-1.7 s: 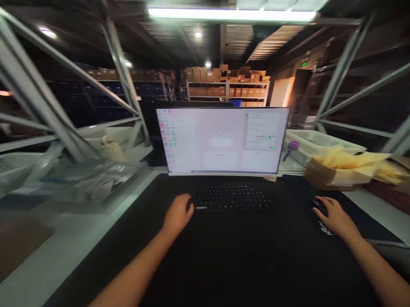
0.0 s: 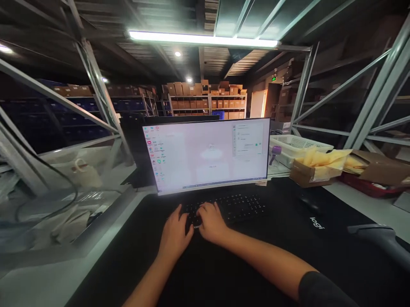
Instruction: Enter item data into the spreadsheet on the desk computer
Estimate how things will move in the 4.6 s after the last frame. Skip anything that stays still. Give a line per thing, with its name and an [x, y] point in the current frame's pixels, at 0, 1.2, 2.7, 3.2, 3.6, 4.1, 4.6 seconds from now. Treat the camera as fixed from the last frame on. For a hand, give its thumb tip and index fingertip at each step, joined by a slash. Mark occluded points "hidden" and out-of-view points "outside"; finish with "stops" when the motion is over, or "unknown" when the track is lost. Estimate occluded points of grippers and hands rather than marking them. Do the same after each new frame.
left hand: [189, 223]/[187, 216] [190, 224]/[188, 219] [195, 225]/[186, 211] [196, 228]/[187, 218] stops
right hand: [200, 222]/[196, 216] [269, 208]/[264, 203] [302, 203]/[300, 194] [304, 204]/[299, 193] [304, 204]/[299, 193] [306, 205]/[301, 196] [307, 205]/[302, 197]

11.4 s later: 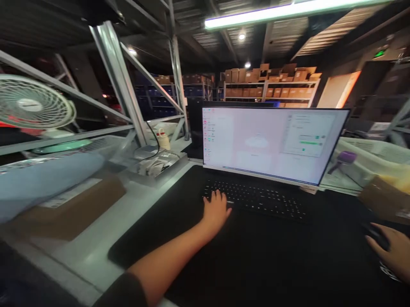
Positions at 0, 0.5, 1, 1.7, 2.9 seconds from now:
left hand: [228, 208]/[223, 194] [227, 197]/[215, 183] [225, 190]/[214, 184] [224, 194]/[216, 185] [225, 196]/[219, 187]

